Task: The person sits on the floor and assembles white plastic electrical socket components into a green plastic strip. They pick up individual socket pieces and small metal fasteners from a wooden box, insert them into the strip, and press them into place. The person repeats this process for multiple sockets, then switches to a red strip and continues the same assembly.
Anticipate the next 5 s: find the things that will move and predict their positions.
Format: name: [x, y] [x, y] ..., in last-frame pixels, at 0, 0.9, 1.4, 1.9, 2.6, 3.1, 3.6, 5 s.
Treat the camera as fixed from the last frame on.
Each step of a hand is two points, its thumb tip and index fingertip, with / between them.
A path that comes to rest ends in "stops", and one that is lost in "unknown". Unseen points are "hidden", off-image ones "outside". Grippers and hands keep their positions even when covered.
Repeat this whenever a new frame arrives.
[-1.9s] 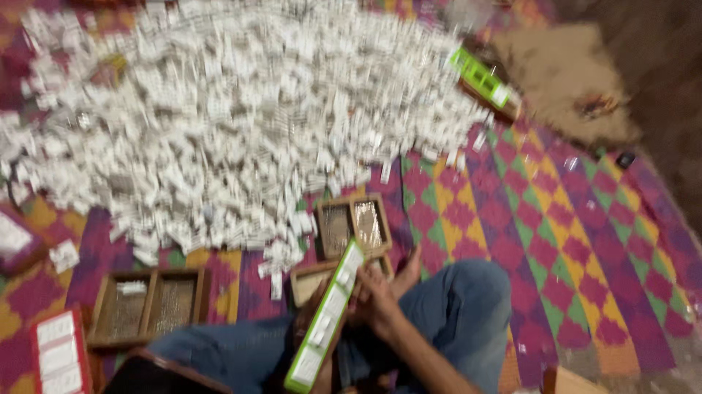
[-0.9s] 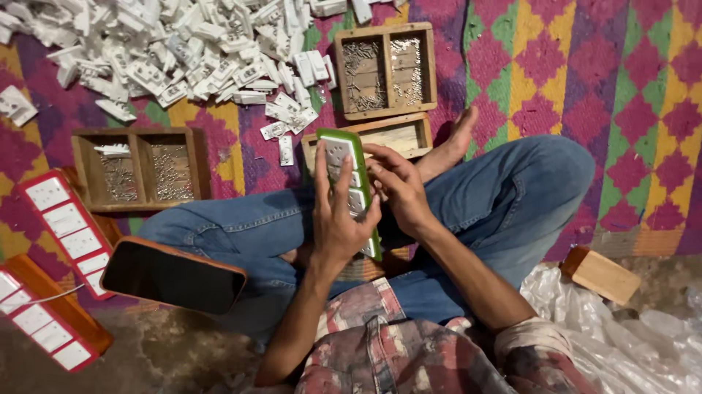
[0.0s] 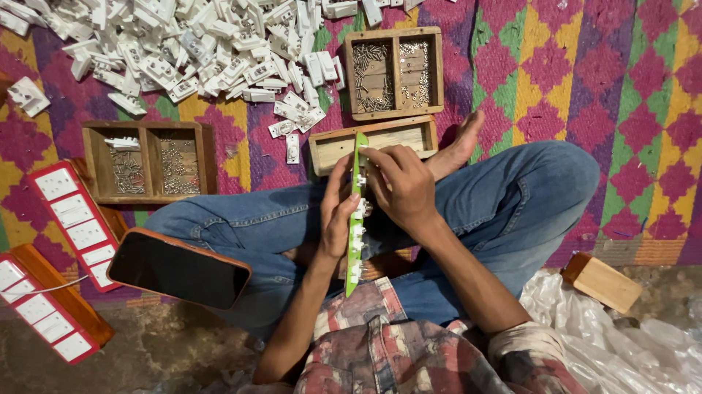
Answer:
green socket strip: [355, 214] [359, 221] [350, 226] [352, 224] [363, 219] [355, 226] [349, 216] [428, 124]
left hand: [356, 197]/[349, 156] [362, 204]/[354, 164] [356, 203]/[352, 162] [357, 200]/[351, 161] [353, 187]/[348, 166] [345, 188]/[348, 190] [298, 182]/[336, 173] [315, 187]/[306, 160]
right hand: [370, 167]/[368, 149] [373, 166]/[379, 153] [367, 168]/[371, 151] [367, 163]/[370, 152] [377, 163]/[372, 152] [378, 170]/[372, 170] [385, 164]/[373, 170] [433, 150]/[461, 124]

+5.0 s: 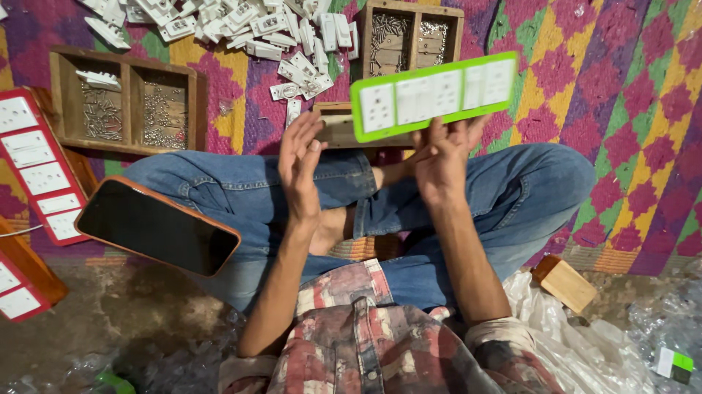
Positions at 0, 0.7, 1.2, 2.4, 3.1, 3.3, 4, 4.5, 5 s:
green socket strip: [434, 96] [389, 118] [384, 125] [366, 133] [222, 279] [223, 257] hidden hidden outside
long wooden base box: [342, 125] hidden hidden [359, 151] [259, 218] [243, 199] hidden hidden hidden
left hand: [315, 144]/[307, 114] [327, 147]/[308, 113] [334, 148]/[309, 108] [322, 148]/[309, 120] [355, 195]/[344, 164] [326, 198]/[322, 168] [317, 158]/[318, 118] [370, 156]/[370, 131] [342, 160]/[341, 144]
right hand: [437, 124]/[466, 101] [394, 139]/[399, 125] [387, 145]/[388, 134] [375, 155]/[359, 108] [372, 190]/[347, 148] [389, 176]/[408, 135] [386, 201]/[393, 184] [388, 198]/[393, 188] [401, 196]/[405, 183]

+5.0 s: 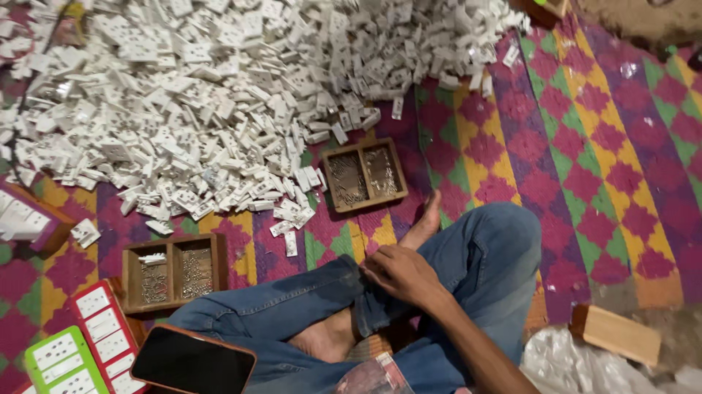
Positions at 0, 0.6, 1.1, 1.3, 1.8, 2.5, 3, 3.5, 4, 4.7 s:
left hand: [310, 257]/[311, 247] [356, 269]/[352, 261] [335, 260]/[338, 262] [331, 258]/[335, 262] [334, 260]/[338, 263] [337, 257]/[342, 260] stops
right hand: [367, 274]/[369, 264] [535, 140]/[489, 101] [355, 280]/[349, 252] [361, 283]/[359, 259] [357, 249]/[352, 225] [370, 230]/[385, 217] [359, 254]/[366, 237] [360, 258]/[362, 240] [361, 253]/[365, 234] [361, 219]/[369, 207]

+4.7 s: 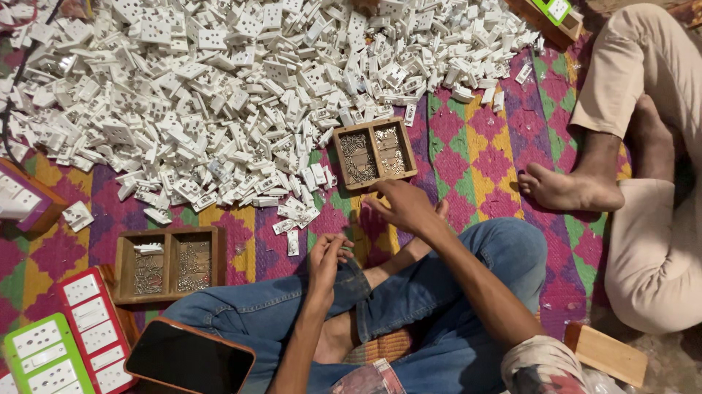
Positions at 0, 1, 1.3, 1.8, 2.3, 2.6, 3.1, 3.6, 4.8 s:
red socket strip: hidden [388, 67] [365, 54] [371, 62] [316, 216] [329, 214] [357, 217] [362, 215] [343, 228]
long wooden base box: hidden [363, 67] [351, 71] [358, 75] [328, 196] [352, 193] [362, 237] [354, 237] [354, 237]
left hand: [339, 237]/[345, 241] [336, 234]/[341, 240] [336, 233]/[342, 239] [334, 235]/[339, 239] [335, 242]/[321, 222] [327, 254]/[321, 227] [308, 237]/[295, 220] [318, 239]/[302, 219] [307, 237]/[320, 233]
right hand: [366, 203]/[374, 192] [391, 90]/[417, 88] [356, 79]/[386, 65] [358, 101]/[380, 77] [340, 277]/[344, 228] [371, 207]/[385, 164] [408, 187]/[404, 188] [399, 193]/[406, 187] [234, 125]/[223, 103]

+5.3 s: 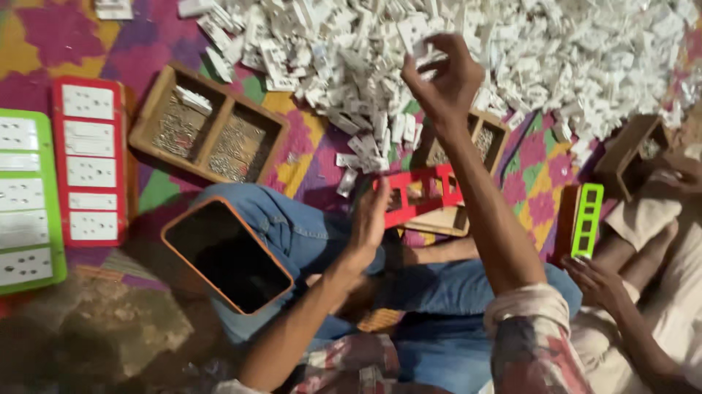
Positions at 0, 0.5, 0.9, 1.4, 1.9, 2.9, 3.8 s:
red socket strip: [426, 193] [439, 185] [441, 209] [448, 231] [447, 232] [457, 236] [469, 235]
white socket piece: [417, 37] [398, 202] [401, 209] [410, 221] [410, 221] [413, 224] [426, 234]
left hand: [382, 183]/[394, 188] [379, 189]/[399, 192] [410, 206]/[414, 206] [418, 219]/[418, 221] [421, 219]/[420, 219] [421, 226]/[421, 221] [427, 237]/[433, 215]
right hand: [409, 67]/[428, 53] [400, 225]/[411, 213] [486, 188]/[493, 182] [448, 154]/[448, 146] [447, 154]/[451, 151] [448, 224]/[455, 216] [433, 232]/[453, 225]

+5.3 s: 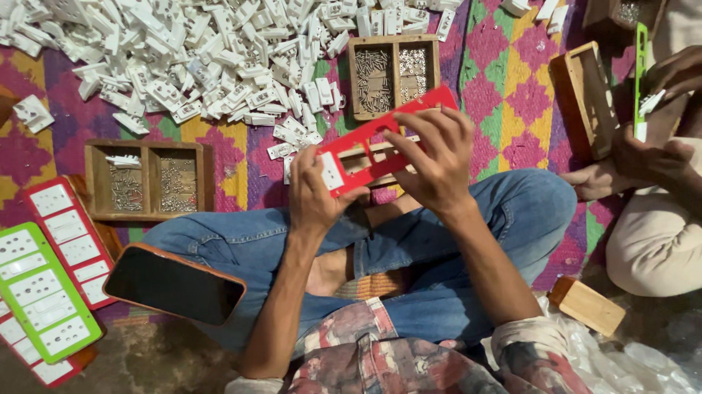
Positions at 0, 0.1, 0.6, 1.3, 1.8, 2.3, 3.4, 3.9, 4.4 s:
red socket strip: [384, 142] [375, 129] [227, 112] [255, 105] [264, 105] [273, 109] [271, 109] [262, 106] [253, 100]
white socket piece: [329, 171] [318, 168] [286, 172] [302, 171] [306, 171] [315, 173] [312, 175] [302, 165] [289, 155]
left hand: [368, 193]/[319, 153] [352, 185]/[302, 149] [233, 168]/[284, 140] [253, 163]/[310, 147] [258, 161]/[307, 142] [268, 164]/[293, 136] [265, 162]/[302, 137] [251, 152]/[293, 128] [237, 139]/[295, 123]
right hand: [396, 155]/[391, 134] [410, 137]/[414, 128] [419, 86]/[421, 77] [416, 78]/[424, 73] [354, 170]/[358, 162] [332, 175]/[328, 162] [326, 174]/[330, 162] [317, 183]/[315, 156] [307, 176]/[309, 154]

